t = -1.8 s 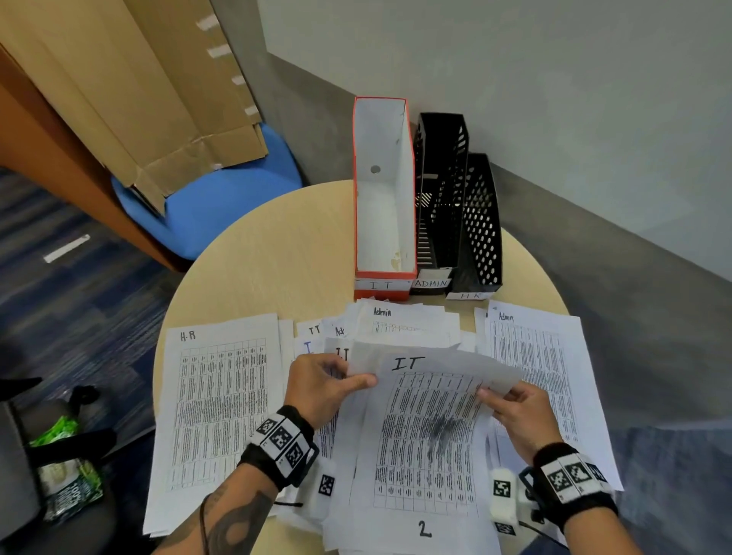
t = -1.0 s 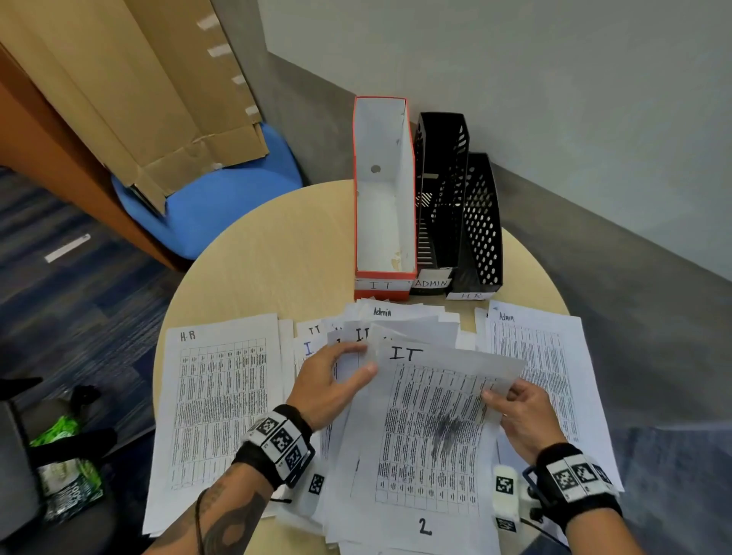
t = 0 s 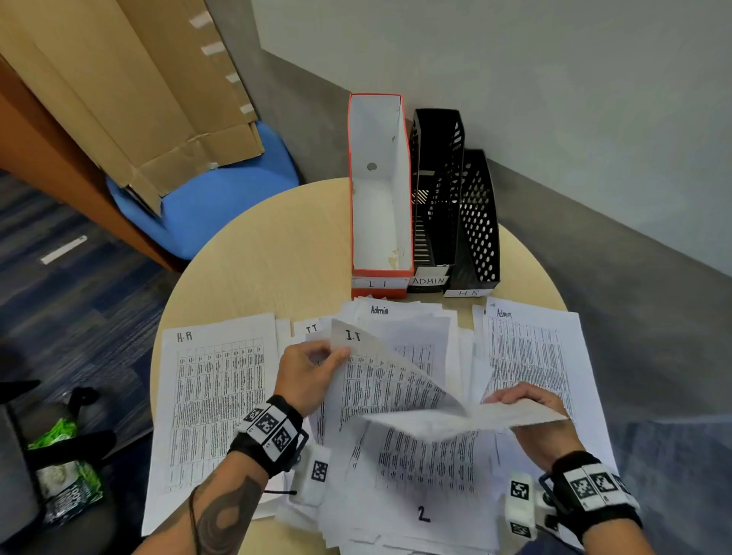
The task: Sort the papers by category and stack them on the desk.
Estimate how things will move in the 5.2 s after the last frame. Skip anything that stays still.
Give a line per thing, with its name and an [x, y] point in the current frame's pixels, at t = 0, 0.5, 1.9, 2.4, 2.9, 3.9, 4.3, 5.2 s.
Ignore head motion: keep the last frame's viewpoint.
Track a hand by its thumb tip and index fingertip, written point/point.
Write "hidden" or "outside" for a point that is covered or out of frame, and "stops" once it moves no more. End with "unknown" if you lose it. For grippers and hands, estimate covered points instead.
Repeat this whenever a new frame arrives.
stack of IT papers marked 2: [421, 444] [429, 447] [429, 431] [434, 446] [438, 435] [427, 355] [425, 354] [415, 361]
left hand: [348, 351]/[349, 354] [359, 359]/[374, 352] [382, 366]/[376, 370] [365, 349]/[366, 365] [387, 336]/[377, 303] [397, 354]/[387, 341] [406, 389]/[391, 372] [379, 395]/[367, 389]
right hand: [505, 408]/[503, 403] [492, 401]/[493, 385] [487, 392]/[486, 373] [497, 404]/[501, 395] [471, 397]/[471, 368] [465, 355]/[472, 344] [453, 383]/[453, 368] [443, 382]/[445, 375]

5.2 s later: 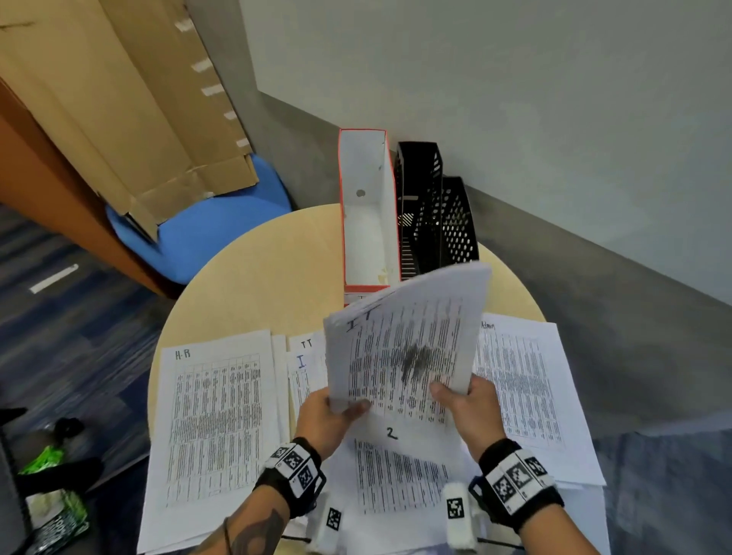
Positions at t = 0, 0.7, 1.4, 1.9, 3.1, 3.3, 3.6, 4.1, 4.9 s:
stack of IT papers marked 2: [405, 364] [247, 268] [281, 253] [281, 253] [281, 253] [281, 253] hidden hidden hidden
printed sheet labelled IT: [400, 481] [400, 481] [400, 481] [400, 481] [295, 297] [289, 268] stops
left hand: [372, 400]/[361, 396] [221, 312]/[219, 320] [309, 342]/[300, 339] [363, 391]/[350, 348] [242, 320]/[241, 329] [259, 267]/[242, 296] [262, 285]/[243, 297] [354, 339]/[343, 324] [364, 342]/[368, 342]
right hand: [431, 385]/[433, 379] [387, 448]/[382, 425] [380, 458]/[375, 439] [414, 462]/[405, 446] [402, 432]/[392, 419] [402, 438]/[393, 427] [396, 435]/[385, 425] [402, 440]/[393, 431] [419, 436]/[412, 426]

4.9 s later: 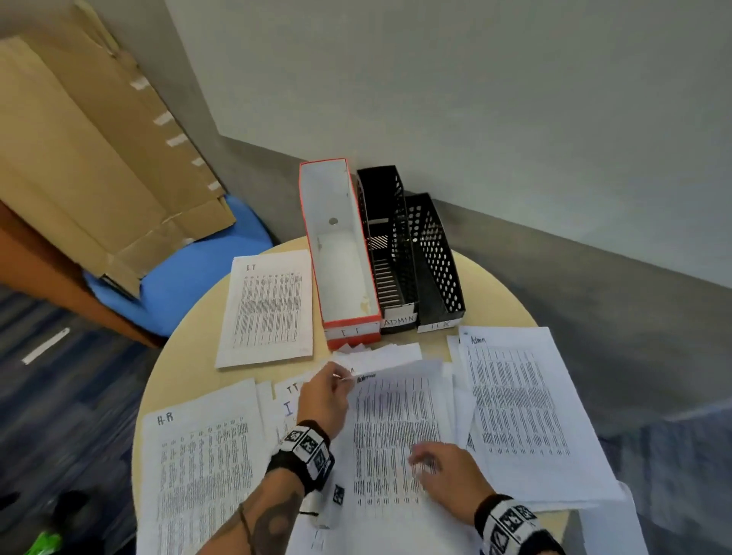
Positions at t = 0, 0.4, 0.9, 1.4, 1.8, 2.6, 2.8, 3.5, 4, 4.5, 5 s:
bunch of Admin papers: [395, 441] [417, 476] [384, 474] [389, 478] [381, 514] [375, 497] [371, 509] [401, 497] [410, 501] [381, 484] [383, 497]
left hand: [348, 381]/[351, 381] [353, 427]/[332, 413] [330, 458]/[314, 495] [328, 450]/[333, 455] [325, 518]/[315, 501] [323, 507]/[284, 464] [323, 517]/[304, 488] [342, 483]/[337, 461] [356, 489]/[333, 449] [326, 482]/[296, 453] [342, 506]/[329, 476]
right hand: [418, 475]/[408, 466] [431, 419]/[432, 407] [414, 420]/[439, 433] [404, 427]/[422, 448] [415, 404]/[425, 393] [411, 419]/[424, 399] [419, 412]/[426, 413] [455, 403]/[450, 391] [471, 410]/[471, 402] [450, 399]/[441, 402] [437, 410]/[448, 404]

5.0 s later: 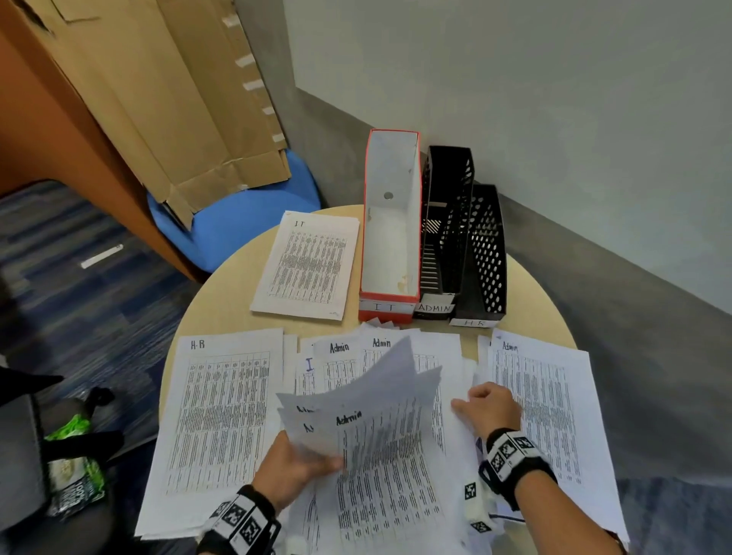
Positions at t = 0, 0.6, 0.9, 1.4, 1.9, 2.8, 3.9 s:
bunch of Admin papers: [383, 469] [394, 480] [408, 466] [356, 465] [365, 474] [366, 489] [362, 498]
left hand: [346, 466]/[339, 436] [352, 477]/[353, 439] [369, 434]/[353, 404] [306, 454]/[282, 422] [308, 486]/[312, 470] [289, 486]/[305, 483] [283, 487]/[296, 482]
right hand: [453, 403]/[466, 401] [492, 401]/[491, 404] [458, 411]/[454, 396] [423, 393]/[436, 381] [406, 402]/[431, 380] [402, 362]/[413, 350] [411, 352]/[408, 330]

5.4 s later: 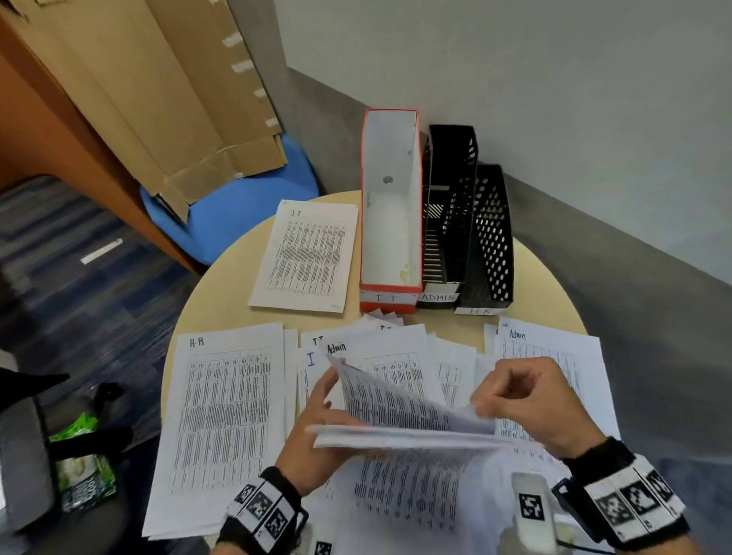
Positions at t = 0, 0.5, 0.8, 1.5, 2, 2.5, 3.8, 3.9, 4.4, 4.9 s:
bunch of Admin papers: [409, 455] [458, 488] hidden hidden [478, 475] [640, 449] [570, 410] stops
bunch of Admin papers: [387, 375] [387, 375] [387, 375] [387, 375] [387, 375] [387, 375] [413, 443] [419, 444] [453, 462] [444, 466]
left hand: [377, 441]/[373, 399] [377, 380]/[332, 328] [410, 379]/[400, 351] [396, 413]/[384, 389] [399, 408]/[378, 381] [358, 454]/[327, 406] [349, 425]/[328, 394] [347, 417]/[320, 391] [329, 413]/[339, 381] [365, 408]/[355, 403]
right hand: [473, 415]/[486, 407] [499, 387]/[484, 368] [503, 353]/[501, 339] [463, 408]/[481, 381] [432, 412]/[456, 394] [651, 431]/[656, 424] [446, 392]/[459, 400] [453, 396]/[456, 397] [497, 423]/[492, 400] [486, 420]/[483, 406]

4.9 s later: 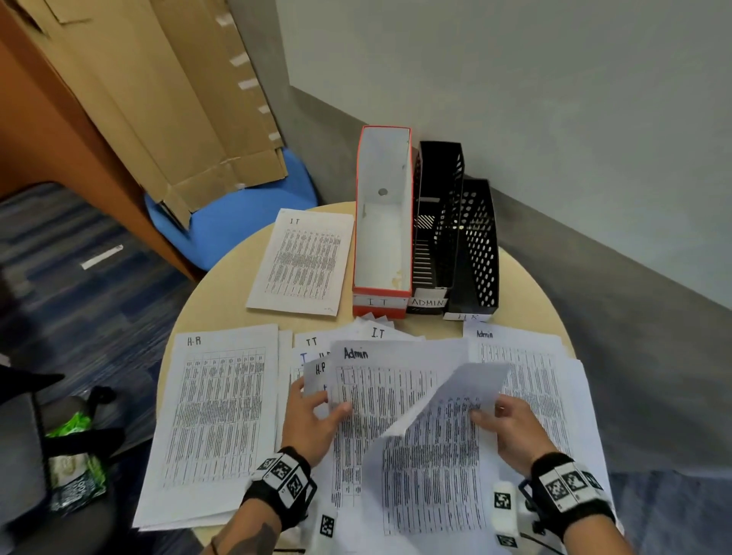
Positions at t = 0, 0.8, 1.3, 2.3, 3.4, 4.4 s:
bunch of Admin papers: [426, 455] [428, 452] [424, 445] [432, 431] [406, 421] [436, 432]
left hand: [354, 404]/[345, 400] [386, 419]/[379, 436] [364, 408]/[369, 418] [347, 381]/[323, 362] [351, 371]/[345, 379] [342, 398]/[305, 376]
right hand: [469, 418]/[467, 405] [473, 410]/[470, 408] [483, 405]/[488, 415] [481, 403]/[494, 373] [466, 391]/[472, 366] [487, 395]/[493, 379]

